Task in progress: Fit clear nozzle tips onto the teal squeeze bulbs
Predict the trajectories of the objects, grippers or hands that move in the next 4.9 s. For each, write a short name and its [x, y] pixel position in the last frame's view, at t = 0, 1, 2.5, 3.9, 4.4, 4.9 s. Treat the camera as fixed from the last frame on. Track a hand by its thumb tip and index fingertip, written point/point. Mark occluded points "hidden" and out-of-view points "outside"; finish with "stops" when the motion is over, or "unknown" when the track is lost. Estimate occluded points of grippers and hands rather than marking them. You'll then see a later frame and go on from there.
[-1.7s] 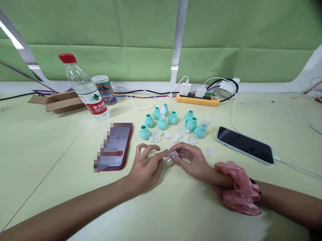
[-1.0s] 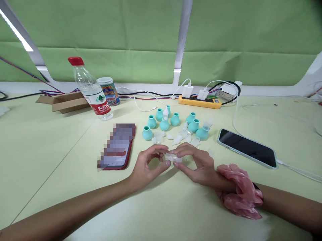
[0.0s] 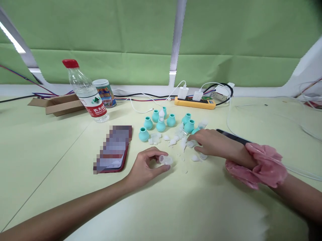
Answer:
teal squeeze bulb: [144, 135] [144, 135] [190, 164] [157, 170] [155, 171] [154, 175]
clear plastic connector: [166, 160] [164, 162] [170, 164] [167, 163] [166, 164] [166, 167]
translucent white nozzle tip: hidden hidden hidden [184, 145] [179, 156] [174, 164]
left hand: [169, 167]/[169, 158] [168, 169]/[169, 159] [170, 173]/[174, 158] [169, 168]/[170, 161] [170, 169]/[170, 171] [171, 173]/[172, 174]
right hand: [198, 144]/[191, 143] [156, 143]/[152, 131] [181, 169]/[180, 164] [191, 144]/[178, 141] [180, 162]/[179, 156] [179, 168]/[181, 163]

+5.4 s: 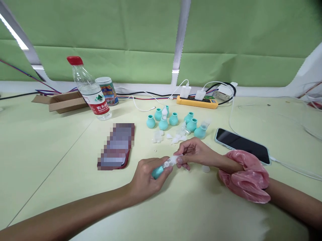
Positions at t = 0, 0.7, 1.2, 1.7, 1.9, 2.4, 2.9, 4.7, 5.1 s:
teal squeeze bulb: [158, 172] [158, 173] [141, 127] [141, 131] stops
clear plastic connector: [168, 163] [168, 164] [142, 117] [141, 122] stops
translucent white nozzle tip: [175, 160] [174, 161] [142, 110] [140, 116] stops
translucent white nozzle tip: hidden hidden [177, 143] [177, 143] [177, 143] [190, 156] [188, 156] [185, 156] [185, 156]
left hand: [170, 169]/[173, 169] [172, 170]/[176, 169] [144, 116]/[142, 113] [143, 123]/[141, 119] [143, 120]/[137, 105] [159, 155]/[162, 156] [169, 163]/[174, 163] [168, 162]/[171, 164] [167, 161]/[171, 158]
right hand: [178, 162]/[179, 162] [176, 166]/[179, 164] [186, 142]/[178, 138] [179, 145]/[173, 138] [179, 147]/[172, 141] [186, 157]/[180, 150] [186, 157]/[180, 150] [232, 123]/[244, 130] [192, 163]/[184, 155]

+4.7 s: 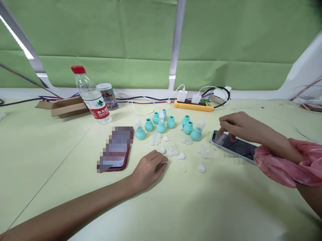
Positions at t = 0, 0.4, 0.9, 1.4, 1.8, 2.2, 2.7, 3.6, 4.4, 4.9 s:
clear plastic connector: hidden hidden hidden hidden hidden hidden [155, 138] [155, 138] [152, 141] [165, 147]
translucent white nozzle tip: [181, 157] [181, 157] [177, 148] hidden hidden hidden hidden hidden hidden hidden
left hand: [165, 163]/[167, 164] [164, 162]/[167, 159] [164, 159]/[167, 159] [164, 158]/[166, 157] [165, 156]/[163, 157] [162, 150]/[164, 154] [161, 154]/[159, 156] [162, 154]/[162, 150] [158, 152]/[159, 152] [158, 152]/[157, 151]
right hand: [223, 125]/[233, 131] [187, 164]/[180, 156] [177, 151]/[175, 150] [175, 157]/[172, 154] [176, 157]/[170, 153] [170, 159]/[163, 147] [169, 152]/[166, 150] [168, 149]/[165, 147] [159, 145]/[152, 139] [163, 147]/[161, 144]

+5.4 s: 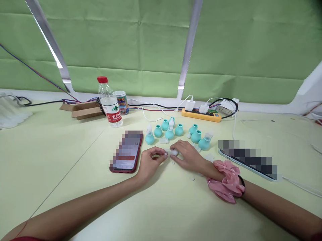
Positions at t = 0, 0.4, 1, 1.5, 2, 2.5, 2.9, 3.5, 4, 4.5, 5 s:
clear plastic connector: [174, 153] [175, 151] [177, 155] [177, 155] [178, 155] [179, 157] [181, 156] [182, 157] [180, 159] [177, 162] [177, 160]
left hand: [169, 156]/[167, 155] [169, 155]/[168, 154] [172, 159]/[176, 156] [172, 158]/[176, 157] [171, 161]/[177, 155] [169, 163]/[176, 154] [172, 167]/[177, 155] [173, 171]/[182, 156] [176, 161]/[180, 160] [181, 165]/[183, 166] [181, 160]/[184, 164]
right hand: [172, 155]/[171, 151] [175, 153]/[177, 152] [179, 159]/[178, 154] [178, 159]/[178, 154] [177, 159]/[176, 157] [177, 161]/[179, 158] [179, 161]/[182, 159] [179, 162]/[184, 160] [177, 166]/[177, 160] [178, 170]/[174, 164] [178, 166]/[174, 161]

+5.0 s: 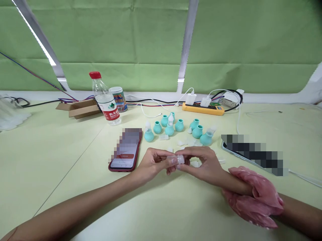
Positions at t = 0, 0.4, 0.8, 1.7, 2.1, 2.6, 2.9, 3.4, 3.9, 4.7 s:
teal squeeze bulb: [180, 126] [180, 126] [180, 125] [188, 160] [193, 161] [192, 164] [194, 165] [193, 168] [191, 184] [193, 178]
clear plastic connector: [176, 160] [172, 154] [167, 143] [172, 152] [175, 154] [175, 159] [176, 161] [178, 167] [174, 181] [179, 167]
left hand: [180, 160]/[184, 163] [176, 155]/[177, 156] [169, 145]/[170, 141] [177, 156]/[174, 149] [177, 158]/[176, 151] [179, 162]/[180, 160] [180, 164]/[182, 159] [182, 170]/[190, 165] [176, 167]/[184, 159] [167, 153]/[169, 152]
right hand: [177, 166]/[173, 160] [194, 118]/[192, 108] [179, 127]/[184, 124] [187, 164]/[192, 161] [186, 163]/[187, 155] [187, 164]/[185, 160] [187, 167]/[186, 161] [186, 181]/[184, 172] [179, 192]/[181, 185] [184, 174]/[185, 175]

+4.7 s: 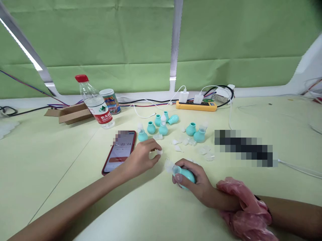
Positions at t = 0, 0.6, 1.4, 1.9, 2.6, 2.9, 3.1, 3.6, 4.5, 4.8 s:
teal squeeze bulb: [186, 177] [186, 177] [186, 175] [185, 172] [188, 176] [189, 176] [190, 179] [179, 178] [177, 130] [177, 130]
clear plastic connector: [170, 167] [171, 167] [172, 166] [171, 165] [172, 165] [172, 165] [174, 165] [176, 169] [177, 122] [177, 122]
translucent white nozzle tip: [159, 153] [165, 158] [165, 159] [164, 159] [165, 158] [165, 158] [165, 157] [176, 162] [178, 118] [178, 118]
left hand: [159, 154]/[161, 153] [164, 163]/[166, 157] [163, 163]/[166, 156] [163, 162]/[166, 155] [163, 162]/[167, 153] [163, 163]/[167, 154] [167, 163]/[169, 154] [172, 170]/[178, 154] [171, 158]/[171, 146] [177, 159]/[177, 145]
right hand: [174, 175]/[177, 175] [175, 174]/[176, 176] [172, 170]/[176, 175] [172, 170]/[175, 173] [175, 159]/[174, 175] [175, 159]/[175, 176] [176, 161]/[176, 176] [173, 172]/[171, 173] [190, 142]/[186, 131] [201, 164]/[195, 150]

